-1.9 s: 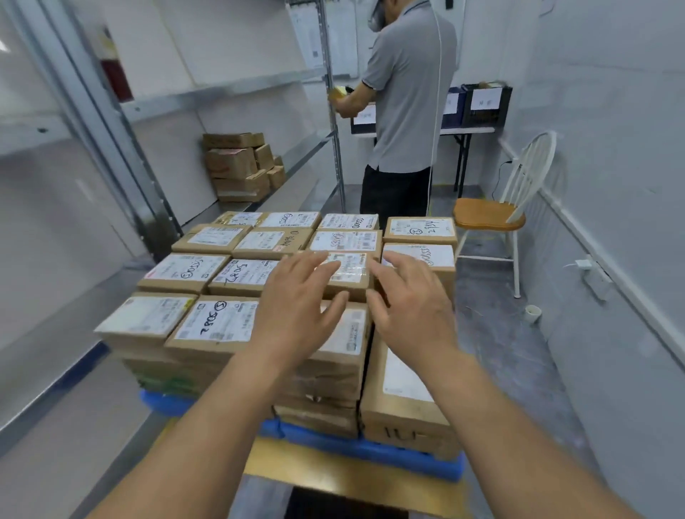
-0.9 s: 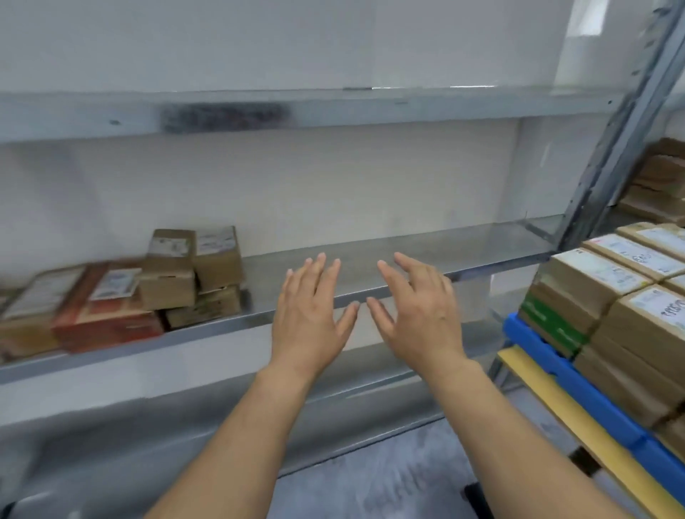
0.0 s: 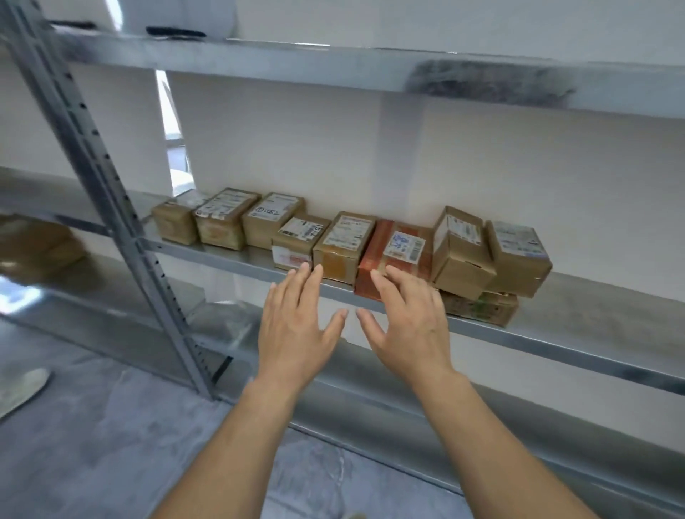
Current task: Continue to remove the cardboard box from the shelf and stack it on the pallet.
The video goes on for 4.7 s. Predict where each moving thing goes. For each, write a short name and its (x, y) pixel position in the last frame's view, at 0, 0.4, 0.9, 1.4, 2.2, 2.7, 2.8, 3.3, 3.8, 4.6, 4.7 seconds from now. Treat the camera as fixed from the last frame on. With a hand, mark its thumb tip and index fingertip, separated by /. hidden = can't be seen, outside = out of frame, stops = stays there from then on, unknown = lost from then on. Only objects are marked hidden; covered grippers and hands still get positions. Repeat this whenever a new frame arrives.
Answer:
cardboard box with handwritten Chinese characters: (226, 217) (226, 217) (226, 217) (226, 217) (202, 236) (204, 240) (200, 240) (196, 238) (188, 241) (266, 261) (289, 271)
left hand: (345, 305)/(316, 258) (271, 258)/(244, 223) (226, 227)/(209, 203) (200, 213)/(201, 201) (167, 224)/(166, 212) (164, 227)/(153, 219) (164, 230)/(155, 221) (165, 251)/(164, 228) (143, 257)/(142, 212) (207, 278)/(217, 223) (228, 289)/(240, 231)
right hand: (363, 305)/(377, 278) (287, 258)/(298, 241) (243, 224)/(255, 220) (217, 211)/(233, 203) (199, 223)/(219, 214) (210, 219)/(231, 210) (205, 221)/(225, 217) (192, 231)/(208, 219) (166, 258)/(184, 218) (234, 290)/(274, 246) (256, 304)/(296, 259)

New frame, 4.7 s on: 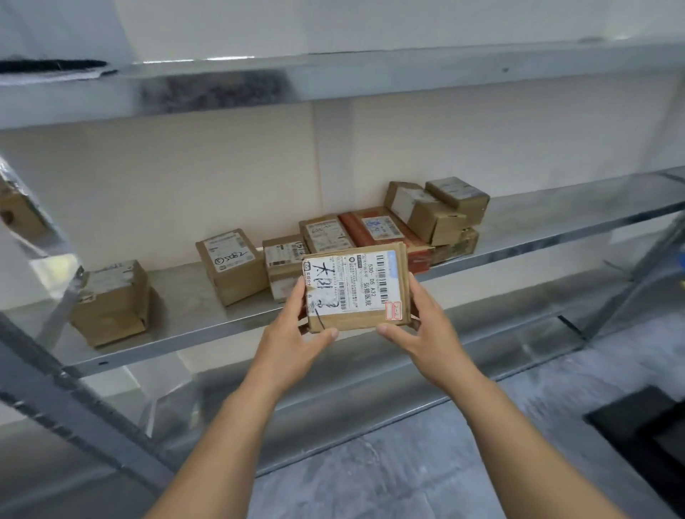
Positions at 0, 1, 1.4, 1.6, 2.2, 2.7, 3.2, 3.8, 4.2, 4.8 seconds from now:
cardboard box with handwritten Chinese characters: (356, 287) outside outside outside outside outside outside outside stops
left hand: (335, 331)/(310, 269) outside outside outside outside outside outside outside outside outside
right hand: (374, 327)/(394, 266) outside outside outside outside outside outside outside outside outside

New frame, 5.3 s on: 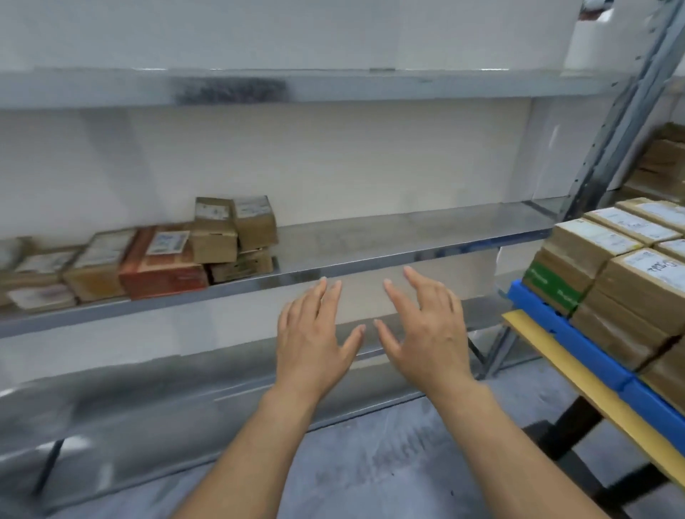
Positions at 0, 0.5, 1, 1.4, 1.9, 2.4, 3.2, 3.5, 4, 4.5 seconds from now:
cardboard box marked 5082: (11, 258) (11, 258) (11, 258) (11, 258) (11, 258) outside outside stops
left hand: (361, 325)/(334, 289) (146, 367)/(113, 342) (9, 326)/outside outside outside outside outside outside outside outside
right hand: (382, 315)/(392, 287) (168, 352)/(184, 317) (33, 320)/(51, 295) outside/(11, 280) outside outside outside outside outside outside

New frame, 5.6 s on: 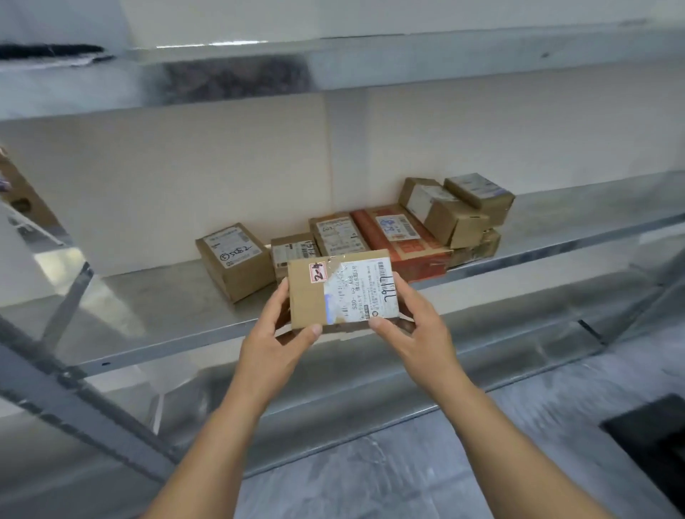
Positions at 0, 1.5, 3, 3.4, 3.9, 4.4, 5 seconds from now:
small cardboard box with red-bordered sticker: (342, 289) outside outside outside outside outside outside
left hand: (321, 329)/(290, 274) outside outside outside outside outside outside
right hand: (367, 321)/(385, 272) outside outside outside outside outside outside

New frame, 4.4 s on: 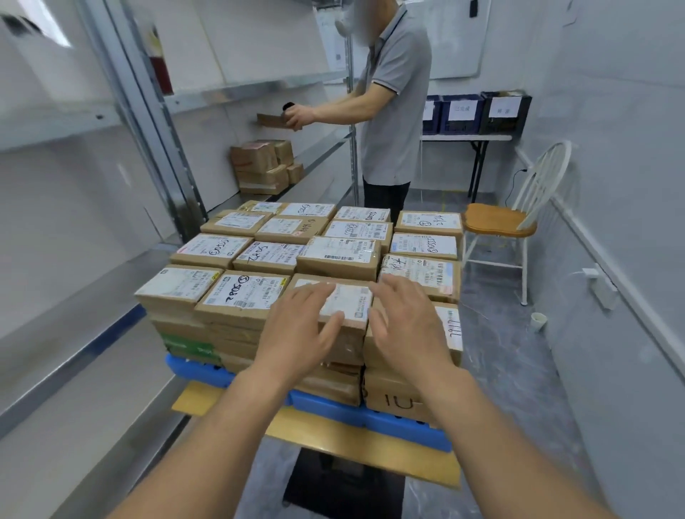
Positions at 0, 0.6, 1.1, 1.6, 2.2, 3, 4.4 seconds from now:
left hand: (341, 309)/(334, 279) (172, 424)/(146, 388) outside unknown
right hand: (375, 309)/(372, 290) (189, 408)/(187, 374) outside unknown

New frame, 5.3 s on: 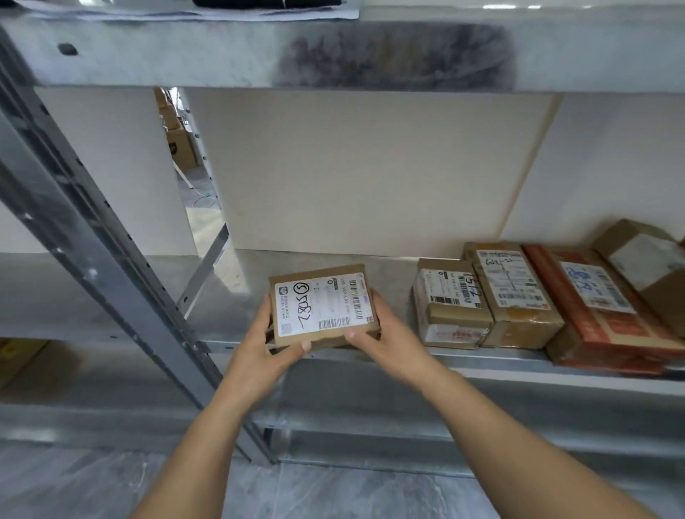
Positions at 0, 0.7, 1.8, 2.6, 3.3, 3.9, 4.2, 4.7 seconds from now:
cardboard box marked 5082: (323, 307) (473, 299) outside outside hidden hidden hidden hidden
left hand: (313, 344)/(280, 286) (480, 374)/(451, 279) outside outside unknown
right hand: (343, 333)/(351, 291) (552, 370)/(588, 292) outside unknown

